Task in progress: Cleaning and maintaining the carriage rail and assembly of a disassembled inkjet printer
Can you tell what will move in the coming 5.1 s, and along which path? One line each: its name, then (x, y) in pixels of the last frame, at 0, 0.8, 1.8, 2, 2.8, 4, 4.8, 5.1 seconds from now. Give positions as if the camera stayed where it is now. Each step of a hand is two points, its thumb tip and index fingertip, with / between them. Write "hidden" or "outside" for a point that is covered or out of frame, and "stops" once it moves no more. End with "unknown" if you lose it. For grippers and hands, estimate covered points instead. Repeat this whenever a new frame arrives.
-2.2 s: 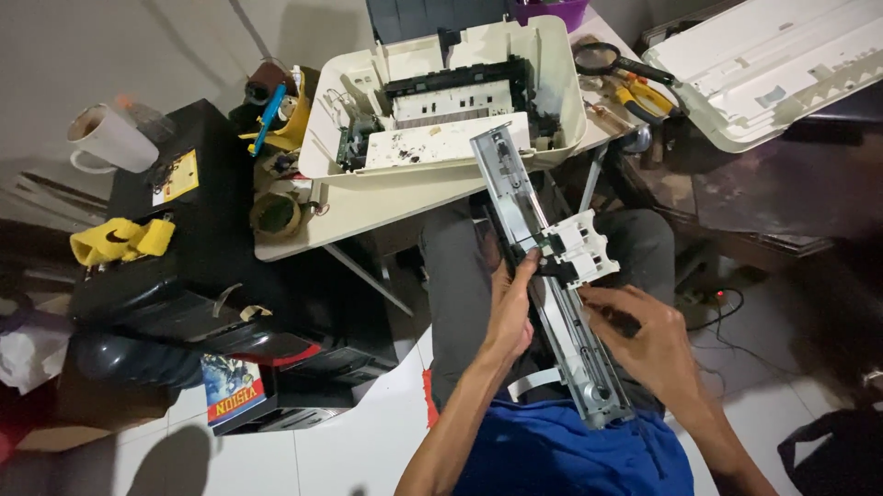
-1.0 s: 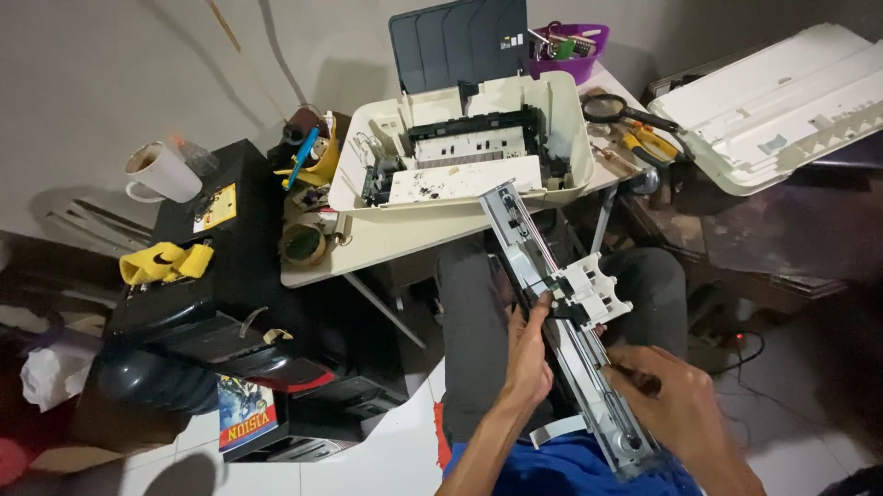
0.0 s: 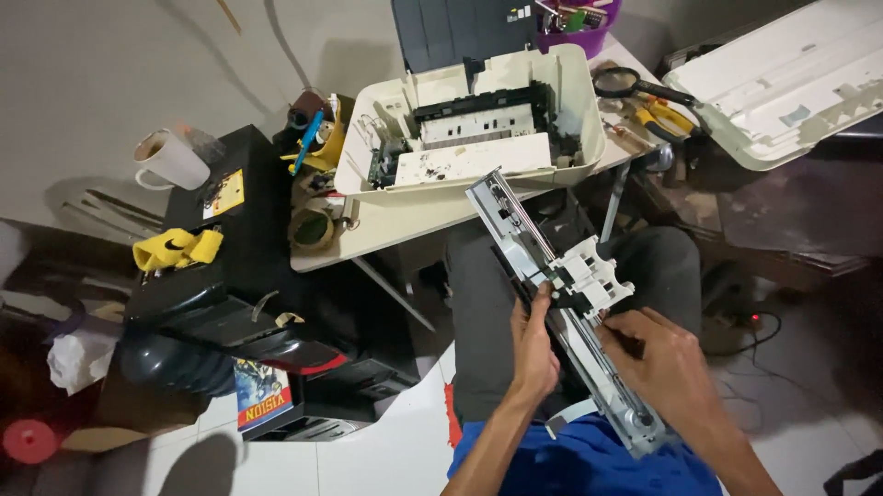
left hand: (544, 287)/(524, 286) (527, 296)/(519, 320) (456, 282)/(451, 264) (463, 284)/(459, 271) (465, 282)/(469, 270) (463, 293)/(460, 268) (469, 280)/(474, 274) (470, 280)/(475, 277)
right hand: (603, 337)/(606, 326) (591, 323)/(595, 314) (603, 306)/(603, 298) (602, 306)/(604, 300) (603, 310)/(601, 303) (603, 305)/(597, 298) stops

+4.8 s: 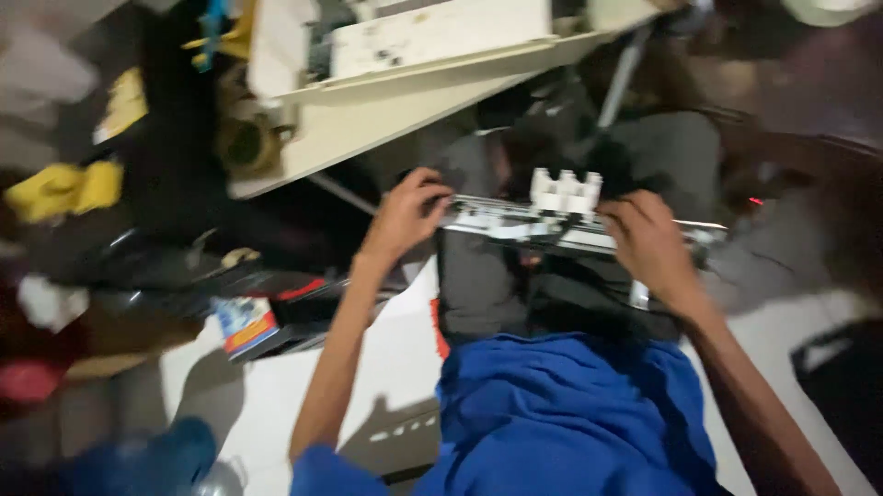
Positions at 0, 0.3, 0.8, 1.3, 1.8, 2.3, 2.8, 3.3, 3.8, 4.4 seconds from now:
thin steel guide rod: (589, 215) (587, 213) (587, 214) (586, 213) (585, 214) (593, 214) (610, 214) (647, 217) (770, 222) (876, 282)
left hand: (447, 202)/(452, 194) (448, 202)/(454, 197) (448, 203)/(452, 197) (446, 203)/(448, 199) (443, 211)/(450, 186) (558, 235)/(568, 154) (558, 220)/(563, 173) (553, 221)/(558, 179) stops
right hand: (608, 220)/(604, 212) (607, 215)/(603, 213) (606, 216)/(602, 213) (604, 217)/(600, 213) (598, 222)/(598, 211) (603, 217)/(599, 212) (635, 227)/(633, 216) (712, 229)/(697, 226) (803, 232)/(789, 226) outside

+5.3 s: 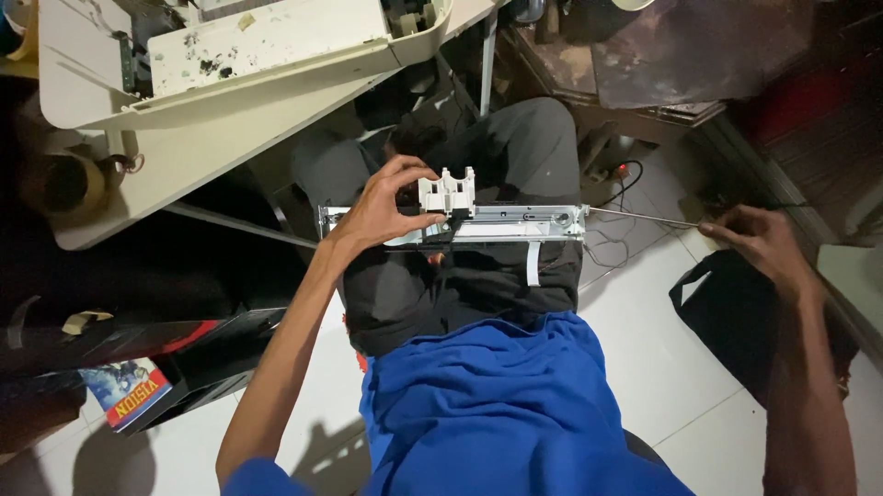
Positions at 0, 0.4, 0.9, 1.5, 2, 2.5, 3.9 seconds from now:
metal printer carriage rail assembly with white cartridge holder: (453, 225) (453, 225) (452, 225) (455, 225) (467, 222) (482, 218) (469, 228)
thin steel guide rod: (698, 226) (697, 220) (699, 216) (608, 208) (603, 205) (602, 208) (599, 214)
left hand: (440, 219)/(438, 180) (441, 222)/(439, 180) (441, 220)/(439, 180) (441, 221)/(439, 181) (446, 220)/(441, 183) (450, 217)/(443, 183) (415, 230)/(410, 194)
right hand: (708, 232)/(710, 233) (705, 229)/(708, 223) (710, 222)/(698, 217) (629, 220)/(614, 207) (626, 215)/(616, 201) (629, 212)/(617, 206) (613, 229)/(608, 215)

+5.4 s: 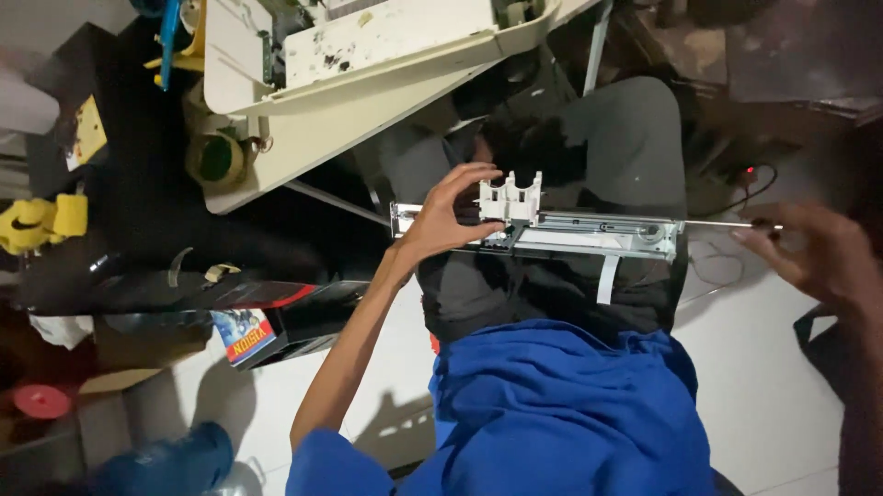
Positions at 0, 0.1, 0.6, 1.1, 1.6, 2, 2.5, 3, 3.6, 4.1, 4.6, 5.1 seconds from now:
metal printer carriage rail assembly with white cartridge holder: (533, 231) (531, 233) (521, 234) (519, 234) (529, 237) (529, 238) (525, 240) (522, 240) (514, 243) stops
thin steel guide rod: (642, 220) (624, 219) (572, 217) (562, 216) (580, 213) (554, 217) (548, 220) (545, 220) (534, 224) stops
left hand: (502, 226)/(500, 174) (501, 227)/(500, 175) (494, 227)/(483, 162) (497, 227)/(486, 163) (464, 231)/(428, 173) (396, 220)/(392, 213) (394, 217)/(392, 211) (392, 215)/(390, 211) (393, 215)/(391, 213) (393, 217)/(391, 213) (394, 217)/(389, 208) (389, 219)/(386, 206)
right hand: (742, 240)/(747, 224) (734, 239)/(741, 228) (715, 235)/(718, 234) (682, 231)/(674, 213) (727, 231)/(728, 229) (713, 231)/(711, 235) (691, 243)/(682, 222) (688, 247)/(678, 219) (598, 229)/(600, 212) (547, 227)/(547, 217) stops

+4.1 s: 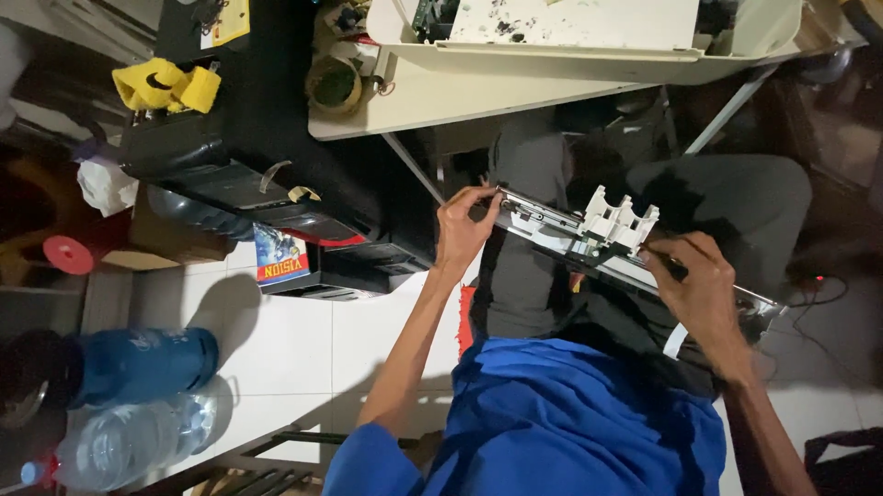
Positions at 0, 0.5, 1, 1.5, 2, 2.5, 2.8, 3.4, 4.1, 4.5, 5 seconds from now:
metal printer carriage rail assembly with white cartridge holder: (628, 263) (625, 264) (625, 261) (626, 254) (642, 255) (641, 256) (632, 256) (632, 260) (621, 260) (606, 269) (545, 253)
thin steel guide rod: (642, 254) (639, 254) (638, 252) (638, 244) (650, 243) (646, 242) (639, 244) (640, 248) (634, 247) (619, 258) (564, 247)
left hand: (500, 197)/(498, 193) (500, 197)/(498, 188) (493, 198)/(494, 185) (498, 194)/(499, 182) (503, 189)/(505, 183) (505, 187)/(506, 185) (497, 186)/(499, 185) (492, 189)/(498, 187) (617, 283)/(597, 286) (605, 280)/(596, 265) (551, 271)/(510, 276)
right hand: (645, 260)/(649, 250) (643, 260)/(646, 250) (642, 258)/(644, 247) (640, 250)/(655, 237) (804, 311)/(812, 298) (786, 309)/(791, 301) (781, 310)/(788, 302) (799, 316)/(782, 306) (772, 312)/(770, 293) (745, 351)/(741, 328) (639, 383)/(643, 360)

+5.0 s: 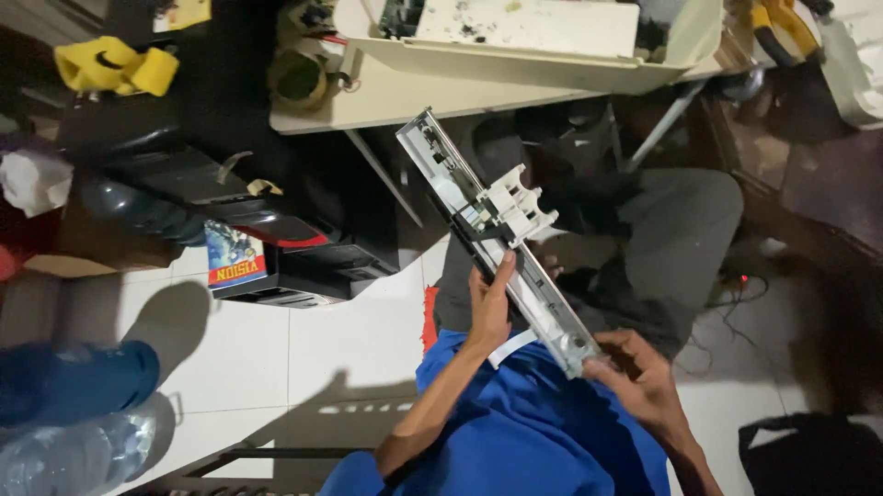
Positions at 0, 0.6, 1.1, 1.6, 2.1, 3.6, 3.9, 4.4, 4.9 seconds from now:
metal printer carriage rail assembly with white cartridge holder: (502, 244) (485, 253) (523, 260) (546, 258) (544, 258) (546, 258) (536, 264) (533, 274) (553, 295)
thin steel guide rod: (520, 241) (506, 257) (542, 262) (563, 263) (561, 262) (564, 262) (552, 271) (546, 286) (564, 311)
left hand: (508, 262)/(470, 272) (493, 273)/(494, 246) (529, 289)/(526, 258) (549, 295)/(549, 271) (553, 294)/(552, 270) (562, 287)/(557, 263) (537, 289)/(543, 260) (494, 272)/(487, 258) (507, 227)/(548, 285)
right hand: (589, 365)/(593, 345) (561, 291)/(586, 213) (544, 301)/(556, 214) (545, 261)/(546, 244) (545, 252)/(549, 242) (542, 248)/(551, 227) (627, 217)/(625, 198) (635, 204)/(608, 197) (656, 239)/(597, 182)

